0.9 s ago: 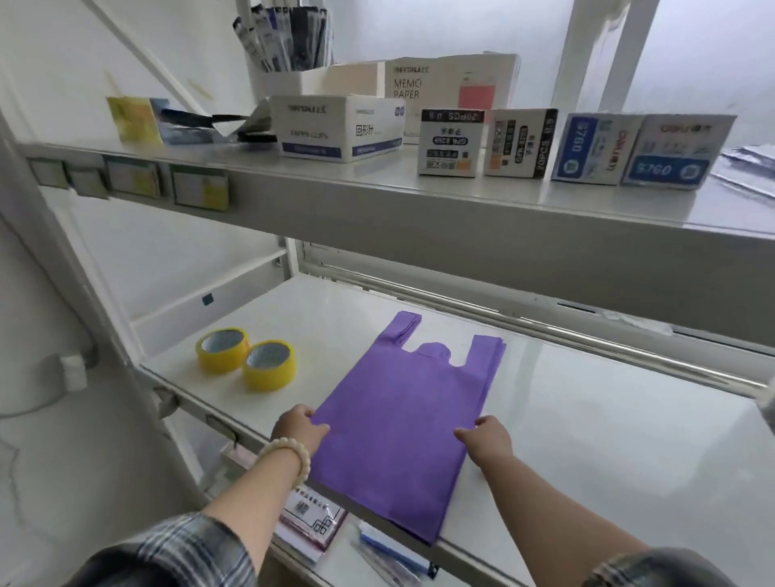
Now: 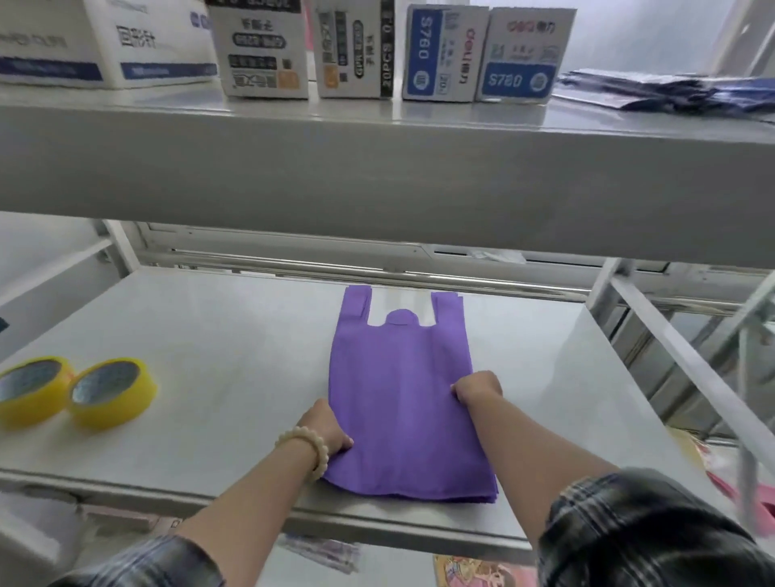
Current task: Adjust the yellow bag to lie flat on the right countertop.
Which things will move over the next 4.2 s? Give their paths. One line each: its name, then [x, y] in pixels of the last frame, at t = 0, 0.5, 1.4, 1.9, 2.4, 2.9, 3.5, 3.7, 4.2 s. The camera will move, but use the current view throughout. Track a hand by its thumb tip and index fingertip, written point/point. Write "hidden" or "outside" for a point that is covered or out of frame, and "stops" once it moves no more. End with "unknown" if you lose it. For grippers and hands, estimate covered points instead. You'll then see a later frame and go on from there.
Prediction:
purple fabric shopping bags: [404, 402] [557, 419] [572, 427] [568, 427] [563, 431] [572, 431] stops
left hand: [354, 440]/[336, 417] [517, 455]/[484, 414] [529, 455]/[492, 418] [522, 449]/[489, 416] [519, 455]/[491, 423] [533, 454]/[499, 409] [526, 458]/[498, 428] [524, 456]/[496, 428] [519, 455]/[493, 437]
right hand: [459, 389]/[463, 389] [608, 416]/[611, 412] [630, 398]/[631, 401] [610, 393]/[618, 398] [619, 391]/[617, 393] [633, 388]/[637, 383] [626, 385]/[627, 379] [624, 386]/[624, 380] [621, 389]/[625, 387]

